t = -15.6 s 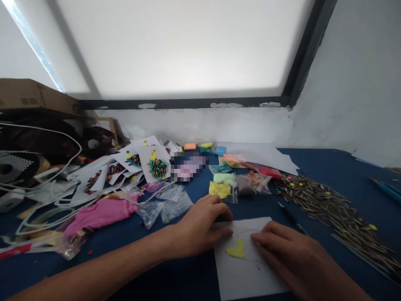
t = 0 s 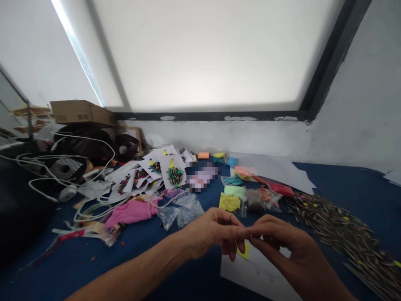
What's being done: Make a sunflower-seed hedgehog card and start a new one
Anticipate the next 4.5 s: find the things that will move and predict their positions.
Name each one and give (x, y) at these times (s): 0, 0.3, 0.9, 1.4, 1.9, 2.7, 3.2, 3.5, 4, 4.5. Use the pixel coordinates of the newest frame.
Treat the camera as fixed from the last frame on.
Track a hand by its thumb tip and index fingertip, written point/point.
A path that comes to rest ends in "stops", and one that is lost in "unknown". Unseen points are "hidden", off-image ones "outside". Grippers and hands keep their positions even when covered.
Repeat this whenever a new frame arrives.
left hand: (253, 231)/(244, 240) (254, 241)/(246, 253) (246, 237)/(240, 242) (230, 222)/(228, 222) (240, 216)/(228, 214) (238, 206)/(235, 212) (238, 218)/(242, 219) (238, 220)/(243, 220) stops
right hand: (249, 237)/(242, 238) (247, 241)/(244, 247) (253, 235)/(254, 246) (254, 245)/(254, 255) (256, 248)/(251, 249) (251, 251)/(255, 263) (249, 249)/(245, 252) (244, 242)/(242, 248) (256, 250)/(241, 241) (259, 252)/(240, 246)

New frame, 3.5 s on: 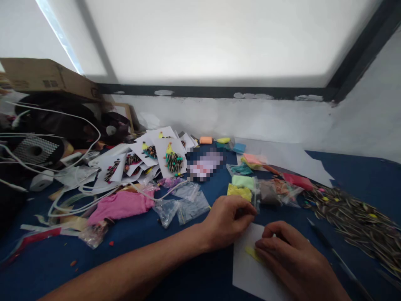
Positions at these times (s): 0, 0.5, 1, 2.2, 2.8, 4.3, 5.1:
left hand: (252, 218)/(258, 217) (251, 218)/(257, 218) (250, 218)/(257, 220) (249, 219)/(257, 221) (249, 219)/(257, 221) (299, 248)/(276, 268) (296, 246)/(275, 243)
right hand: (262, 246)/(258, 251) (278, 257)/(257, 244) (283, 261)/(257, 250) (285, 263)/(256, 254) (284, 264)/(259, 255) (286, 258)/(285, 256) (294, 244)/(298, 259)

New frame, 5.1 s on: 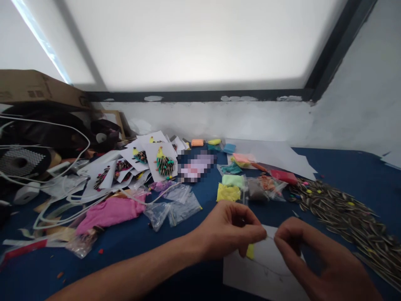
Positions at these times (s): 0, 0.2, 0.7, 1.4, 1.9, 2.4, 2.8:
left hand: (275, 235)/(259, 235) (253, 211)/(245, 213) (247, 214)/(242, 218) stops
right hand: (276, 234)/(280, 247) (270, 236)/(268, 238) (266, 246)/(267, 260) (261, 245)/(254, 249) (270, 253)/(253, 242) (275, 258)/(252, 249) (277, 259)/(251, 249)

